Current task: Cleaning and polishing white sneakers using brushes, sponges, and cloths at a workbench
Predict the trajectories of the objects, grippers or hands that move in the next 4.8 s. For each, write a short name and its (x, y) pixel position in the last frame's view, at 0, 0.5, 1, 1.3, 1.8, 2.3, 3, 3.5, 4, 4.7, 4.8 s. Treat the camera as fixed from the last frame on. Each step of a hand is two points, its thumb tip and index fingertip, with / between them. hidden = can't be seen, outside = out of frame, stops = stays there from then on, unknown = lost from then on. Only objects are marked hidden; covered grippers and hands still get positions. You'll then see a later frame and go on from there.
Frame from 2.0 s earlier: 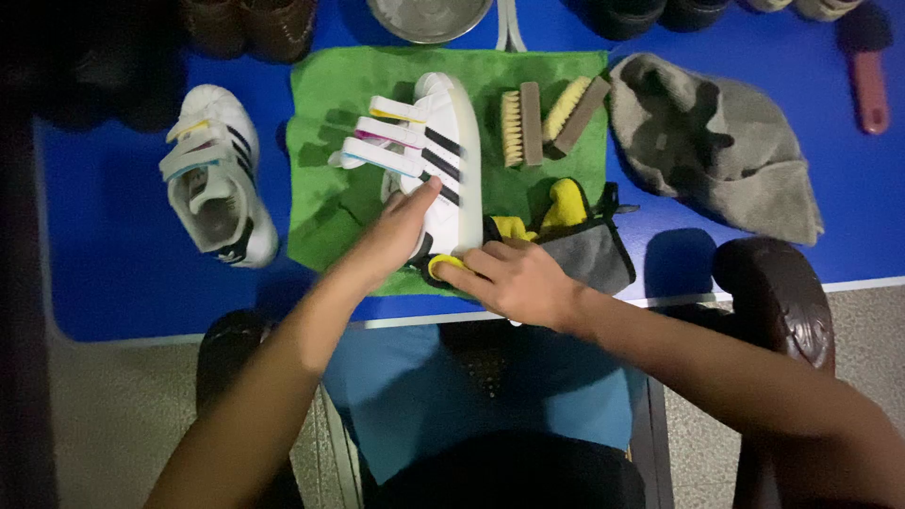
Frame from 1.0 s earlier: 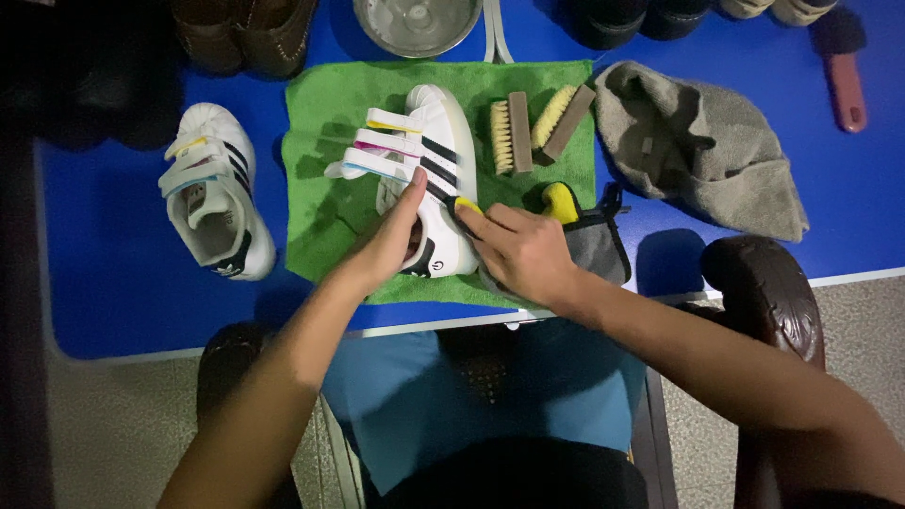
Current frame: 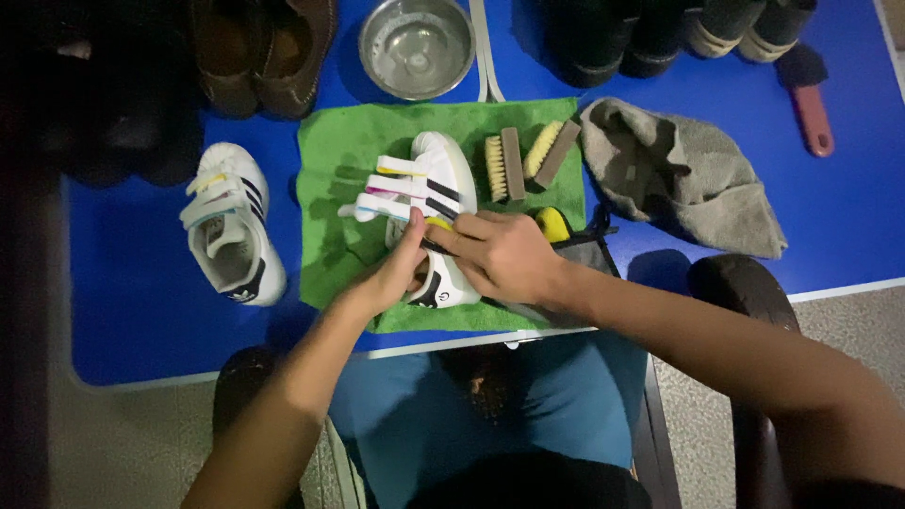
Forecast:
white sneaker with black stripes: (436, 215) (438, 232) (441, 224) (444, 235) (440, 229) (441, 233) (413, 248) (421, 246) (420, 249) (416, 243) (418, 241)
gray and yellow microfiber cloth: (566, 263) (554, 259) (535, 265) (536, 255) (542, 273) (537, 270) (546, 274) (548, 263) (545, 261) (541, 256) (542, 253)
left hand: (458, 207)/(462, 233) (449, 216)/(469, 245) (459, 218)/(441, 222) (445, 233)/(428, 199) (443, 229)/(430, 193) (445, 232)/(426, 192) (411, 251)/(427, 227) (410, 258)/(430, 227) (427, 256)/(438, 229) (432, 245)/(438, 220) (428, 230)/(422, 225)
right hand: (455, 254)/(428, 235) (442, 239)/(431, 233) (477, 218)/(460, 195) (449, 185)/(422, 159) (473, 221)/(442, 199) (464, 202)/(433, 181) (503, 224)/(468, 208) (521, 201)/(492, 183) (480, 244)/(453, 223) (482, 257)/(443, 239) (478, 255)/(440, 234)

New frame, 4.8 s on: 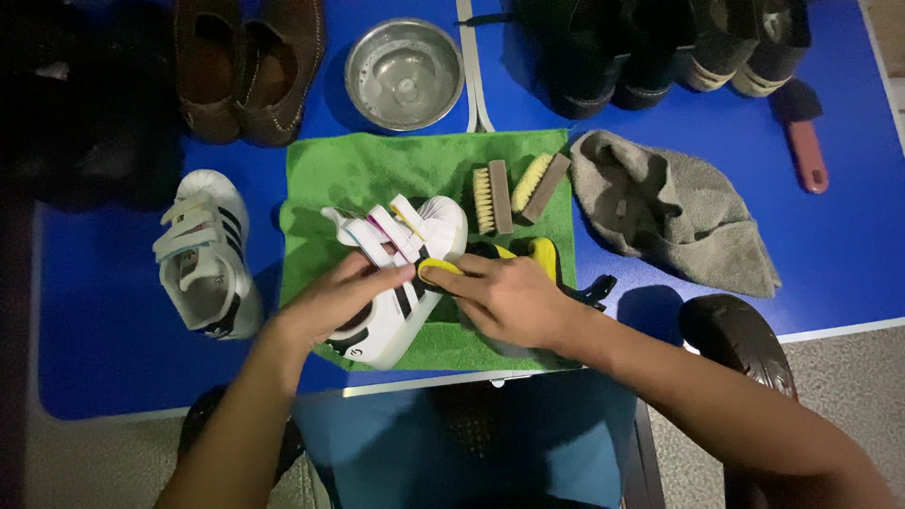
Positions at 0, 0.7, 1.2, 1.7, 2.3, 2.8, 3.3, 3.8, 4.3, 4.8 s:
white sneaker with black stripes: (397, 280) (399, 279) (406, 283) (409, 279) (406, 285) (411, 284) stops
gray and yellow microfiber cloth: (526, 297) (532, 301) (540, 295) (530, 306) (516, 334) (523, 320) (528, 326) (528, 318) (526, 320) (529, 304)
left hand: (407, 271)/(403, 261) (410, 229)/(406, 257) (406, 238)/(411, 272) (399, 236)/(398, 249) (411, 252)/(412, 253) (419, 260)/(415, 248) (436, 278)/(435, 264) (425, 268)/(424, 259) (418, 260)/(419, 252) (427, 265)/(426, 255)
right hand: (459, 297)/(421, 275) (446, 327)/(411, 304) (441, 298)/(402, 269) (448, 342)/(416, 322) (460, 277)/(419, 259) (465, 273)/(424, 246) (483, 252)/(448, 224) (499, 260)/(462, 246) (501, 275)/(459, 259) (487, 302)/(450, 285)

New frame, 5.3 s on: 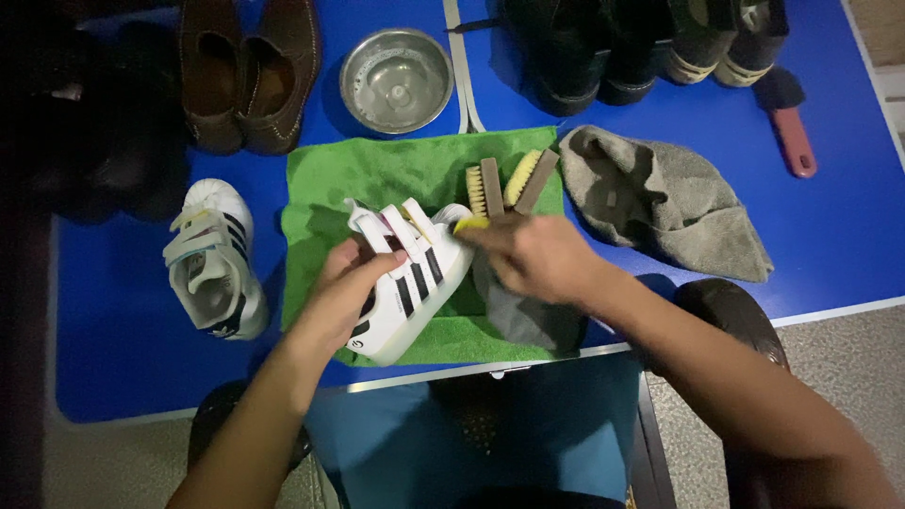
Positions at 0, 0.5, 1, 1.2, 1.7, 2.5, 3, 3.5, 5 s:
white sneaker with black stripes: (410, 283) (382, 239) (382, 246) (390, 237) (445, 276) (443, 262) (391, 244) (411, 272) (376, 230)
gray and yellow microfiber cloth: (526, 305) (572, 253) (567, 243) (576, 218) (576, 218) (576, 218) (576, 218) (576, 218) (576, 272)
left hand: (417, 250)/(408, 242) (362, 260)/(338, 214) (368, 241)/(355, 225) (379, 258)/(358, 232) (453, 326)/(447, 317) (421, 288)/(428, 271) (330, 224)/(389, 216) (375, 292)/(422, 248) (412, 269)/(379, 217)
right hand: (494, 256)/(461, 238) (591, 126)/(585, 104) (580, 158)/(599, 163) (507, 203)/(499, 151) (497, 220)/(450, 243) (488, 235)/(460, 214) (429, 356)/(433, 250) (489, 283)/(449, 227) (563, 293)/(563, 235)

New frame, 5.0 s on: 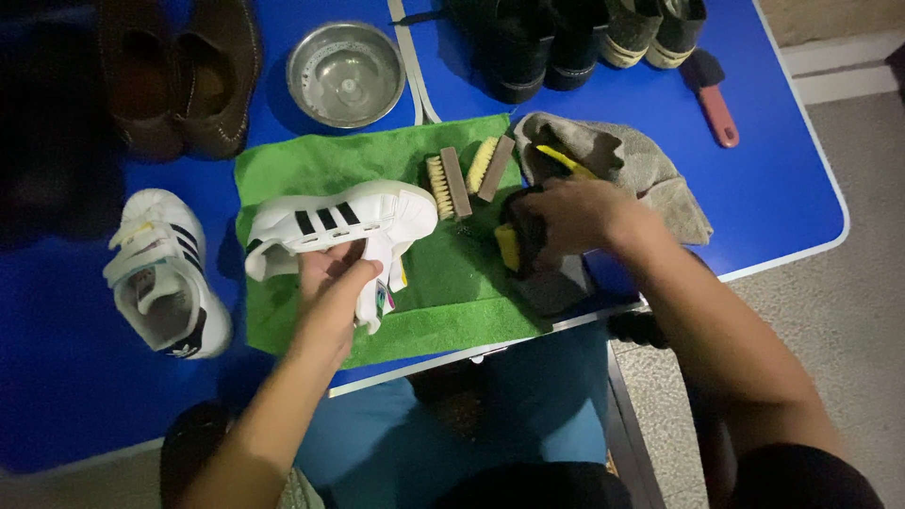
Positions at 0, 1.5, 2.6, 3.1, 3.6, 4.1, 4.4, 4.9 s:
white sneaker with black stripes: (342, 229) (344, 230) (345, 231) (344, 229) (347, 228) (346, 227) (345, 228) (392, 255)
gray and yellow microfiber cloth: (544, 247) (567, 224) stops
wooden brush with yellow bristles: (447, 184) (417, 134) (318, 73) (321, 31) outside outside outside (414, 204)
left hand: (383, 264)/(343, 215) (296, 214)/(334, 221) (307, 207)/(333, 203) (304, 205)/(323, 200) (307, 207)/(326, 204) (289, 205)/(340, 204) (283, 217)/(335, 188) (368, 225)/(391, 232)
right hand: (532, 272)/(525, 218) (436, 154)/(425, 106) (329, 98)/(305, 1) unknown

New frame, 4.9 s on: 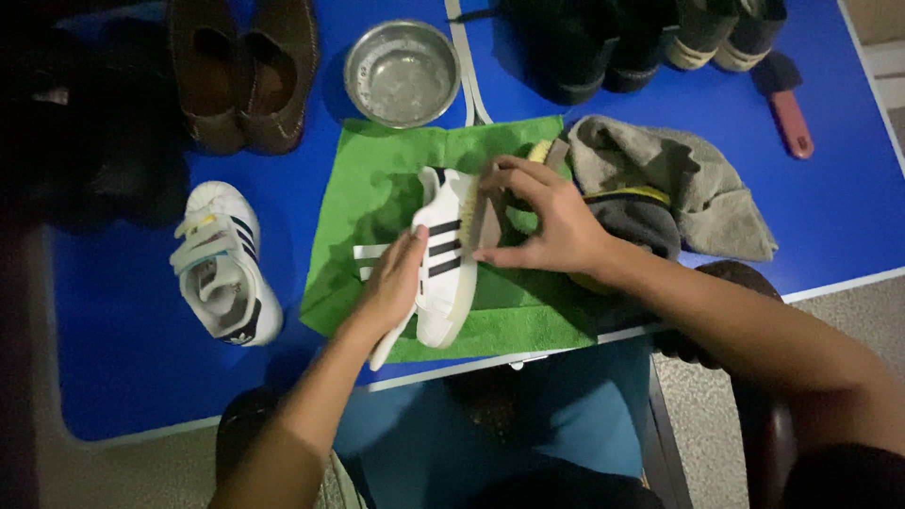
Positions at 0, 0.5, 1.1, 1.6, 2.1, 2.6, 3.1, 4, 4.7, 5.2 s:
white sneaker with black stripes: (443, 257) (443, 257) (441, 252) (442, 253) (445, 250) (449, 253) (452, 254) (460, 258) (462, 281) (468, 289)
wooden brush with yellow bristles: (482, 216) (470, 227) (461, 247) (462, 266) (457, 282) (465, 209) (466, 193) (472, 202) (477, 219) (490, 210)
left hand: (422, 227)/(441, 233) (416, 223)/(439, 232) (421, 220)/(438, 256) (424, 232)/(455, 248) (414, 223)/(458, 224) (392, 216)/(447, 202) (396, 224)/(440, 203) (394, 226)/(453, 212) (393, 223)/(461, 213) (411, 244)/(479, 233)
right hand: (475, 257)/(486, 182) (449, 283)/(481, 212) (451, 311)/(489, 252) (457, 319)/(489, 259) (452, 328)/(482, 272) (450, 278)/(491, 225) (459, 249)/(506, 198) (461, 241)/(514, 190) (464, 254)/(506, 210) (479, 259)/(517, 205)

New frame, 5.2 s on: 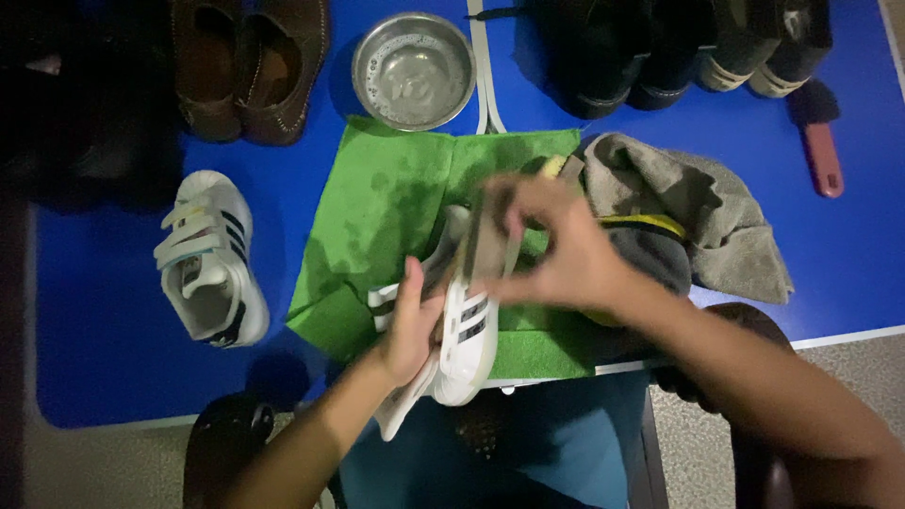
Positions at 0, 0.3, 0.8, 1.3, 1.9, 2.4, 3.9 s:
white sneaker with black stripes: (461, 311) (464, 312) (465, 304) (458, 303) (474, 323) stops
wooden brush with yellow bristles: (489, 238) (493, 233) (505, 190) (484, 231) (500, 223) (500, 248) (493, 258)
left hand: (404, 261)/(478, 251) (408, 268)/(483, 255) (448, 272)/(468, 247) (470, 252)/(475, 241) (469, 287)/(469, 278) (470, 282)/(476, 261) (476, 284)/(468, 284)
right hand: (473, 289)/(518, 235) (477, 280)/(526, 221) (498, 233)/(535, 188) (490, 279)/(509, 213) (493, 276)/(525, 206) (500, 288)/(530, 216) (487, 298)/(522, 241)

